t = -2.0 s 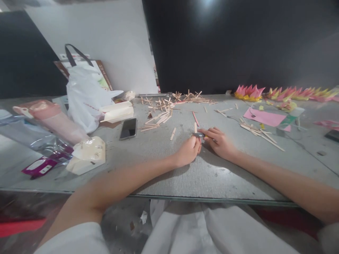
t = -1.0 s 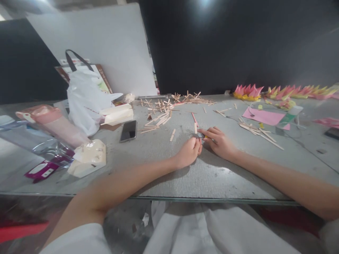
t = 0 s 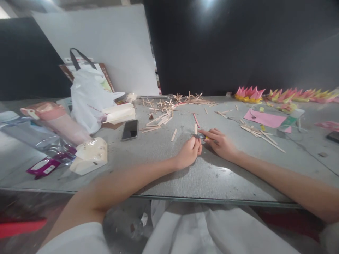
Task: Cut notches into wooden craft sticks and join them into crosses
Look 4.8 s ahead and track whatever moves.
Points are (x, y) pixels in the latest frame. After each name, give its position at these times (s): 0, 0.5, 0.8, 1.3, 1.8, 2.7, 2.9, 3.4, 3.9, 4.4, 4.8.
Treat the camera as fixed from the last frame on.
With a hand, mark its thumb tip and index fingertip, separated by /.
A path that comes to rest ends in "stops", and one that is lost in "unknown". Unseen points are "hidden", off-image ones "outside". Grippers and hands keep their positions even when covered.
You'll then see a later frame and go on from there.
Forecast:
wooden craft stick: (196, 131) (195, 131) (195, 131) (194, 131) (196, 131) (202, 134) stops
yellow and black utility knife: (205, 138) (205, 137) (203, 137) (202, 137) (203, 137) (211, 133) (212, 132) (213, 132) (213, 135) stops
left hand: (201, 138)/(197, 147) (199, 137)/(197, 146) (199, 138)/(197, 147) (198, 138)/(196, 146) (200, 138)/(198, 146) (205, 143)/(202, 149) (205, 145)/(202, 149) (205, 143)/(202, 150) (205, 142)/(202, 150) (203, 140)/(201, 148) (205, 142)/(202, 150)
right hand: (205, 139)/(197, 131) (205, 138)/(197, 130) (203, 139)/(195, 131) (203, 138)/(195, 131) (204, 138)/(197, 133) (201, 137)/(204, 141) (201, 137)/(203, 142) (202, 138)/(204, 144) (204, 139)/(206, 144) (203, 136)/(210, 145) (201, 138)/(204, 143)

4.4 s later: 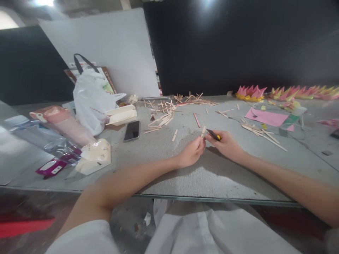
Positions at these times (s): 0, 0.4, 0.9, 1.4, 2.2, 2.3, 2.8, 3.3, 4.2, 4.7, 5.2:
right hand: (205, 136)/(211, 144) (203, 138)/(206, 142) (204, 136)/(207, 142) (205, 135)/(207, 141) (210, 139)/(203, 138) (211, 139)/(203, 138) (212, 139)/(204, 139) (212, 140)/(204, 139) (210, 140)/(203, 140) (210, 140)/(201, 138) (210, 139)/(201, 137)

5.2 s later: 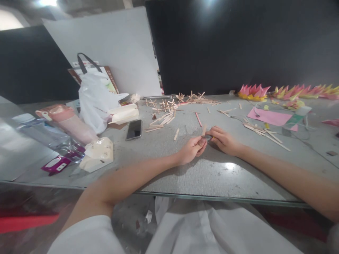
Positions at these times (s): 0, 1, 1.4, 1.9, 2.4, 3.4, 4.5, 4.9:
left hand: (207, 138)/(202, 148) (206, 136)/(201, 144) (203, 134)/(200, 143) (208, 146)/(206, 153) (207, 144)/(205, 151) (205, 142)/(202, 151) (202, 138)/(201, 147) (203, 139)/(201, 148)
right hand: (211, 139)/(203, 137) (211, 136)/(204, 127) (211, 136)/(204, 129) (206, 141)/(209, 144) (207, 138)/(210, 144) (207, 140)/(211, 146) (210, 139)/(205, 140) (210, 139)/(205, 140)

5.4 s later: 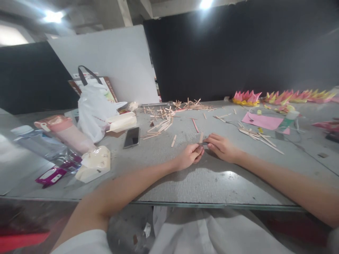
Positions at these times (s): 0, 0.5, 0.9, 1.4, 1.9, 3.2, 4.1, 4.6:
wooden craft stick: (201, 139) (200, 139) (199, 138) (199, 137) (198, 135) (193, 140) (186, 117) (175, 110)
yellow and black utility knife: (207, 144) (206, 144) (206, 143) (205, 142) (204, 140) (200, 142) (205, 127) (191, 124)
left hand: (204, 146)/(199, 156) (205, 145)/(199, 155) (204, 145)/(199, 154) (204, 144)/(199, 152) (202, 142)/(198, 150) (195, 140)/(193, 155) (189, 118)/(187, 126) (178, 110)/(178, 119)
right hand: (209, 145)/(202, 146) (207, 145)/(202, 147) (207, 145)/(202, 146) (206, 144)/(202, 145) (205, 142)/(200, 143) (203, 144)/(197, 141) (206, 128)/(202, 128) (190, 126)/(188, 124)

